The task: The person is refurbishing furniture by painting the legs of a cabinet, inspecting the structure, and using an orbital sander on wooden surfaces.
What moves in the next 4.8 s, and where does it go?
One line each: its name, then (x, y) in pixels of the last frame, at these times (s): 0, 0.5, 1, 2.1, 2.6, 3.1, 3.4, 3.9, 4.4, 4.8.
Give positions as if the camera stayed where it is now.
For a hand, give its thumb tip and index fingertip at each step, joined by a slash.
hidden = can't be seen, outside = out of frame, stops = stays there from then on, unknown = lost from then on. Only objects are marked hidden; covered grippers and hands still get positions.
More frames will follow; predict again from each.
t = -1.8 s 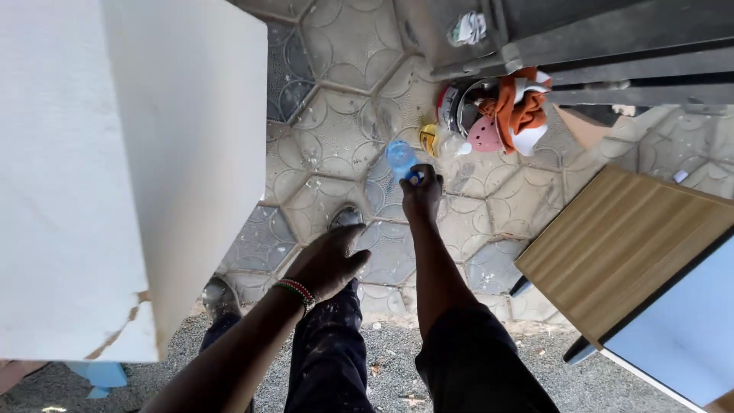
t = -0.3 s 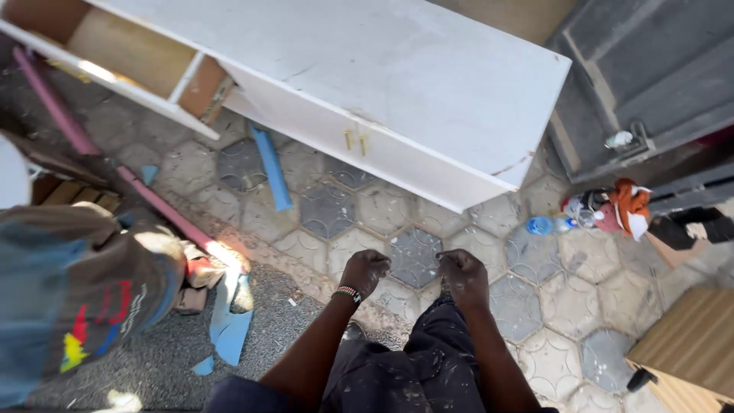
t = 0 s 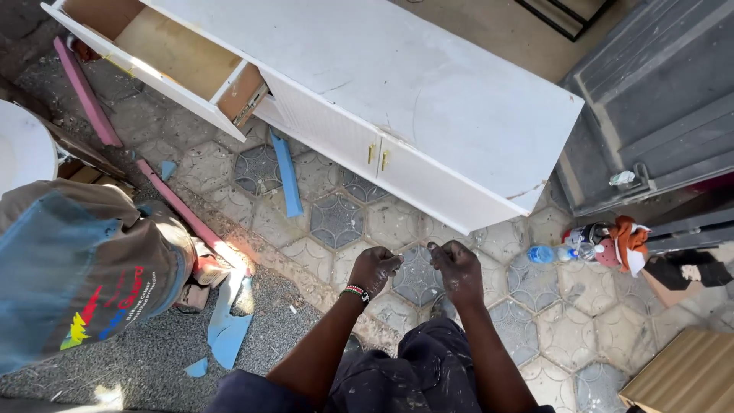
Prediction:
white ribbed cabinet door with gold handle: (325, 128) (325, 128) (325, 128) (305, 124) (293, 128) (295, 131) (327, 121) stops
white ribbed cabinet door with gold handle: (445, 193) (445, 193) (445, 193) (453, 226) (453, 244) (445, 253) (444, 245) (468, 268) stops
left hand: (401, 261)/(398, 264) (421, 222)/(421, 225) (373, 176)/(371, 180) (331, 179)/(335, 180) (314, 187)/(317, 187) (307, 194)/(304, 189) (400, 270)/(401, 263) (418, 332)/(420, 328) (409, 311)/(412, 312) (410, 321)/(412, 318)
right hand: (431, 246)/(433, 260) (478, 230)/(471, 231) (411, 199)/(410, 193) (373, 242)/(372, 241) (375, 271)/(376, 270) (376, 276)/(379, 272) (402, 280)/(397, 276) (445, 319)/(472, 303) (456, 315)/(474, 307) (456, 332)/(477, 303)

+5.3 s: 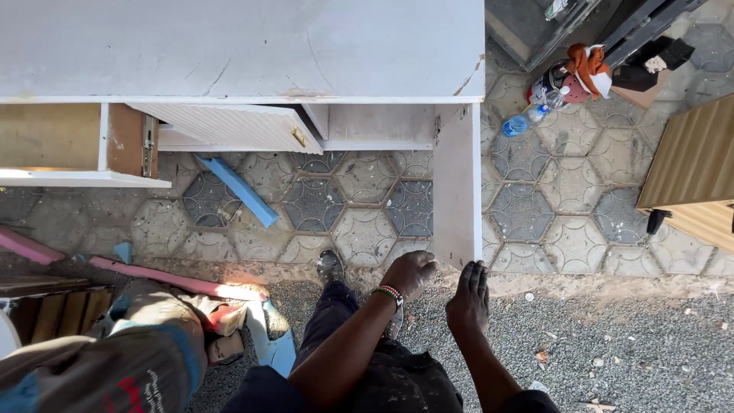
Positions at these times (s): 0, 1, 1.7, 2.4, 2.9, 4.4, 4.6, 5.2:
white ribbed cabinet door with gold handle: (458, 184) (461, 172) (460, 129) (472, 123) (477, 112) (444, 147) (431, 152) (371, 110)
left hand: (436, 265)/(433, 259) (426, 208)/(429, 210) (429, 81)/(446, 105) (468, 101)/(458, 117) (464, 110)/(455, 121) (398, 165)/(401, 168) (420, 160)/(419, 162) (373, 138)/(365, 131)
right hand: (463, 302)/(472, 262) (460, 196)/(466, 163) (459, 153)/(475, 127) (469, 157)/(468, 132) (470, 146)/(467, 131) (450, 158)/(455, 141) (441, 166)/(452, 142) (411, 123)/(422, 119)

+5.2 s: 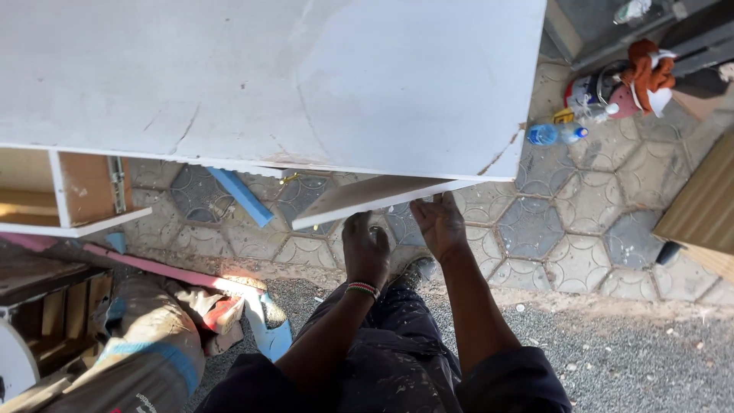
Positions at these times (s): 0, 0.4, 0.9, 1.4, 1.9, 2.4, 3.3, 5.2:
white ribbed cabinet door with gold handle: (206, 164) (206, 164) (228, 167) (214, 164) (225, 165) (225, 165) (225, 165) hidden
white ribbed cabinet door with gold handle: (378, 197) (406, 183) (392, 177) (392, 177) (392, 177) hidden hidden hidden
left hand: (378, 229)/(369, 211) (347, 177)/(345, 171) (310, 156)/(280, 179) (302, 154)/(286, 169) (338, 156)/(343, 156) (502, 156)/(514, 177) (604, 103)/(621, 117) outside
right hand: (424, 203)/(439, 199) (431, 187)/(437, 183) (393, 202)/(392, 187) (378, 191)/(380, 177) (457, 192)/(444, 199) (535, 194)/(526, 204) (608, 142)/(582, 130) outside

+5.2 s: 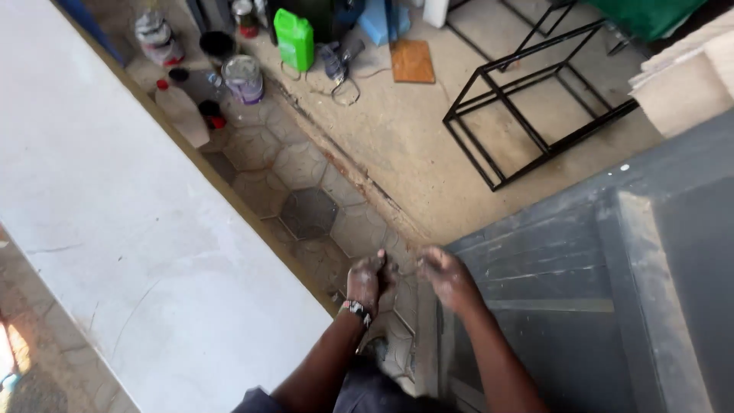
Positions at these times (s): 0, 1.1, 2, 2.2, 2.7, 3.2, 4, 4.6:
dark blue orbital sander: (336, 60) (336, 60) (334, 68) (333, 67) (333, 94) (337, 101) (335, 98) (316, 116)
long pinkish-grey extension cord: (333, 92) (333, 92) (333, 92) (313, 98) (306, 89) (306, 93) (305, 94) (315, 96)
left hand: (382, 260)/(387, 267) (322, 15)/(321, 25) (317, 83)/(323, 83) (317, 92)/(321, 92) (304, 94)/(311, 102) (305, 94)/(315, 95) (328, 82)/(329, 87) (319, 108)/(300, 107)
right hand: (421, 270)/(415, 259) (376, 47)/(373, 51) (325, 66)/(324, 55) (329, 63)/(325, 52) (327, 80)/(332, 75) (332, 83)/(333, 90) (330, 79)/(336, 80) (352, 50)/(352, 51)

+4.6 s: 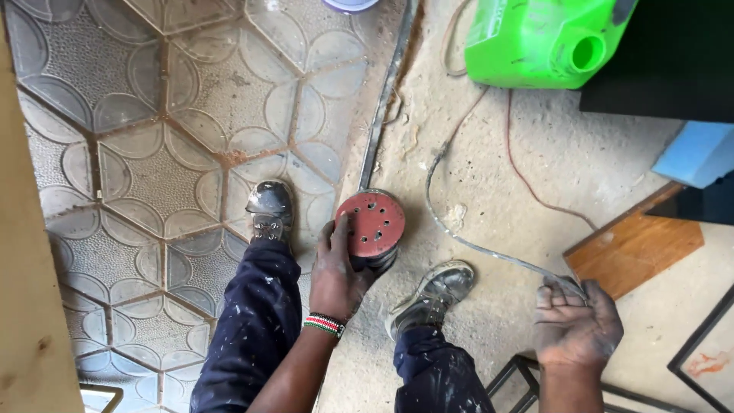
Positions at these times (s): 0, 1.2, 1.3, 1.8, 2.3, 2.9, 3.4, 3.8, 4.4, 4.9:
dark blue orbital sander: (369, 233) (323, 223) (320, 219) (242, 146) (243, 132) stops
green plastic jerrycan: (545, 40) (545, 40) (545, 40) (545, 40) (545, 40) (549, 4) (327, 74) (303, 53) stops
long pinkish-grey extension cord: (438, 161) (390, 86) (390, 86) (390, 86) (352, 67) outside outside outside (481, 104) (470, 128)
left hand: (370, 269)/(347, 214) (315, 272)/(279, 200) (307, 268)/(272, 197) (182, 205)/(167, 186) (231, 186)/(254, 182) (354, 193)/(367, 189) (301, 172)/(314, 162) (308, 162)/(325, 151) (375, 180)/(369, 169) (399, 237)/(409, 228)
right hand: (587, 285)/(581, 287) (384, 246)/(377, 220) (381, 245)/(381, 210) (239, 133)/(289, 137) (287, 208)/(300, 209) (574, 0)/(612, 3) (349, 41)/(365, 54) (373, 34)/(370, 38) (378, 229)/(383, 249) (416, 220)/(417, 225)

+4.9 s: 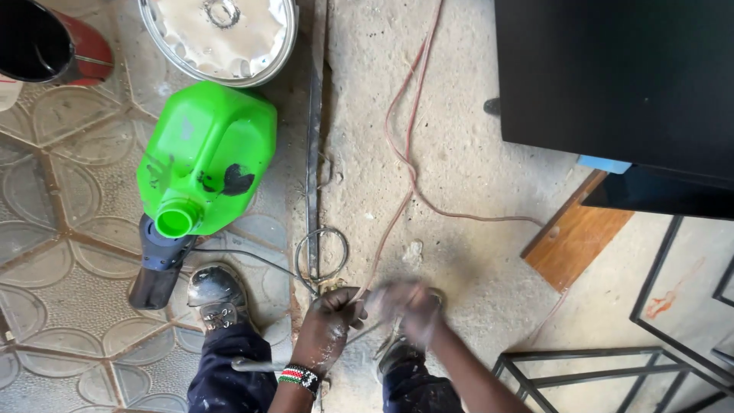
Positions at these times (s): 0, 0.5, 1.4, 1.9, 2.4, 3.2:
long pinkish-grey extension cord: (407, 201) (397, 250) outside outside outside outside
left hand: (364, 311)/(372, 298) (356, 317)/(360, 283) (331, 371)/(335, 353) outside/(362, 410) (299, 352)/(283, 338) (388, 396)/(384, 374)
right hand: (376, 302)/(378, 306) (373, 299)/(391, 311) outside outside outside outside

